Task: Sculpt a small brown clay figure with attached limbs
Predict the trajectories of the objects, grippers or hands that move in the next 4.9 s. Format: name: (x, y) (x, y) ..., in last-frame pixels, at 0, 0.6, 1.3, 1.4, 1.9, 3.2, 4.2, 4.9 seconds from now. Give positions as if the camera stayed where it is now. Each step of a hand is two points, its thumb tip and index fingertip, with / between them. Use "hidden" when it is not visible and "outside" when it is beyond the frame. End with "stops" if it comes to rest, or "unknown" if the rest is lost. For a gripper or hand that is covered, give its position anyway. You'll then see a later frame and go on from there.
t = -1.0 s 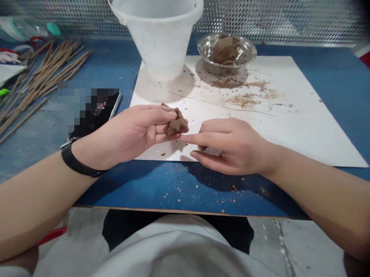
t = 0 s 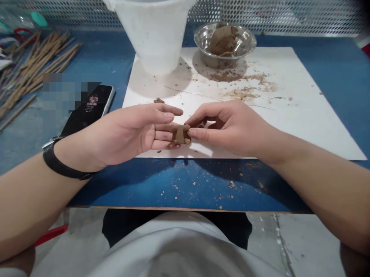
small brown clay figure with legs: (181, 135) (182, 132) (183, 137) (183, 138) (185, 143) (180, 153) stops
left hand: (178, 119)/(185, 115) (177, 119)/(182, 113) (176, 126)/(186, 117) (175, 125)/(186, 118) (180, 130)/(191, 125) (183, 134)/(184, 147) (180, 131)/(189, 149) (182, 132)/(185, 148)
right hand: (186, 133)/(185, 132) (187, 133)/(189, 133) (184, 132)/(190, 138) (183, 132)/(190, 138) (181, 135)/(189, 140) (198, 152)/(187, 152) (195, 151)/(189, 155) (195, 153)/(186, 157)

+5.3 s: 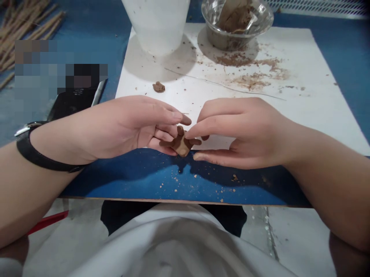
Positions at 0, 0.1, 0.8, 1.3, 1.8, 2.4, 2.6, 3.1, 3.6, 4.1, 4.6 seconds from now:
small brown clay figure with legs: (182, 144) (183, 142) (187, 143) (187, 144) (187, 145) (187, 148) (188, 144) (185, 143) (184, 141) (185, 139) (185, 134)
left hand: (189, 122)/(188, 137) (186, 130)/(194, 137) (191, 141)/(194, 134) (188, 142)/(190, 133) (191, 140)/(191, 136) (191, 142)/(191, 135) (189, 140)/(192, 132) (187, 137)/(192, 129) (189, 135)/(191, 129) (192, 137)/(194, 121) (189, 131)/(190, 119)
right hand: (199, 152)/(188, 146) (200, 156)/(190, 142) (182, 133)/(195, 140) (179, 136)/(193, 139) (171, 136)/(195, 141) (167, 138)/(198, 139) (172, 130)/(198, 138) (182, 135)/(192, 139) (187, 137)/(190, 136) (185, 135)/(192, 133) (196, 141)/(188, 126)

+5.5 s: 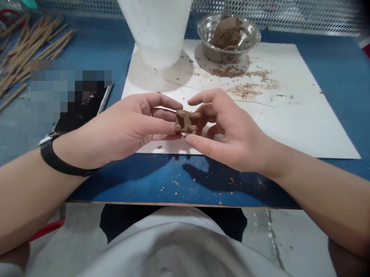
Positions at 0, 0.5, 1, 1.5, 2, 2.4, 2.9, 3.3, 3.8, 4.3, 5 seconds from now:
small brown clay figure with legs: (187, 122) (184, 128) (183, 134) (182, 136) (182, 134) (185, 124) (186, 123) (187, 122) stops
left hand: (182, 129)/(182, 111) (184, 133)/(189, 118) (189, 128)/(189, 130) (192, 129)/(188, 132) (187, 126)/(187, 127) (185, 127)/(188, 114) (188, 127)/(187, 113) (189, 125)/(190, 113) (189, 126)/(191, 114) (182, 123)/(189, 110) (187, 128)/(192, 111)
right hand: (186, 142)/(189, 111) (187, 124)/(189, 122) (189, 128)/(185, 129) (188, 130)/(183, 134) (194, 127)/(184, 126) (186, 132)/(183, 132) (186, 131)/(182, 136) (188, 129)/(182, 135) (188, 127)/(183, 132) (191, 129)/(189, 134) (190, 128)/(190, 141)

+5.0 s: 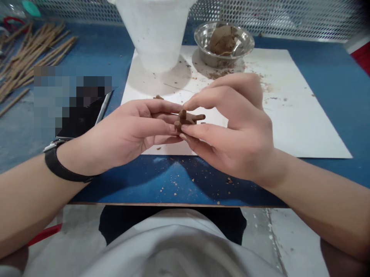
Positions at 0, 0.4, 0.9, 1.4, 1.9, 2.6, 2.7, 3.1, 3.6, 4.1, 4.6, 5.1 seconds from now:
small brown clay figure with legs: (185, 122) (188, 124) (186, 119) (190, 114) (191, 114) (184, 109) (185, 109) (188, 111) (188, 115) (187, 114) (188, 117) (187, 117)
left hand: (185, 130)/(190, 114) (188, 135)/(190, 114) (189, 134)/(187, 106) (186, 120)/(188, 99) (192, 121)/(189, 102) (183, 116)/(182, 101) (185, 121)/(183, 102) (187, 136)/(188, 104) (185, 133)/(194, 110) (183, 125)/(189, 110) (186, 134)/(191, 117) (184, 133)/(194, 115)
right hand: (188, 129)/(188, 143) (202, 120)/(196, 121) (189, 134)/(192, 101) (185, 128)/(184, 109) (184, 129)/(185, 109) (190, 116)/(205, 111) (188, 118)/(207, 111) (189, 124)/(203, 112) (191, 110)/(196, 108) (184, 127)/(192, 111) (183, 133)/(193, 119) (193, 101)/(194, 112)

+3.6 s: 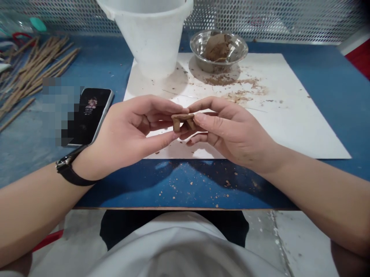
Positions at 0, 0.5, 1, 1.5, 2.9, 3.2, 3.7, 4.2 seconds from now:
small brown clay figure with legs: (184, 121) (183, 120) (184, 123) (183, 123) (188, 134) (186, 132) (192, 134) (196, 129)
left hand: (181, 138)/(189, 116) (180, 130)/(185, 116) (183, 139)/(187, 123) (181, 138)/(189, 121) (186, 146)/(197, 132) (185, 145)/(192, 127) (183, 147)/(191, 124) (113, 100)/(75, 73)
right hand: (186, 116)/(191, 114) (180, 133)/(188, 116) (179, 138)/(189, 125) (187, 109)/(190, 117) (189, 116)/(189, 126) (193, 111)/(189, 121) (195, 105)/(189, 118) (190, 123)/(195, 122)

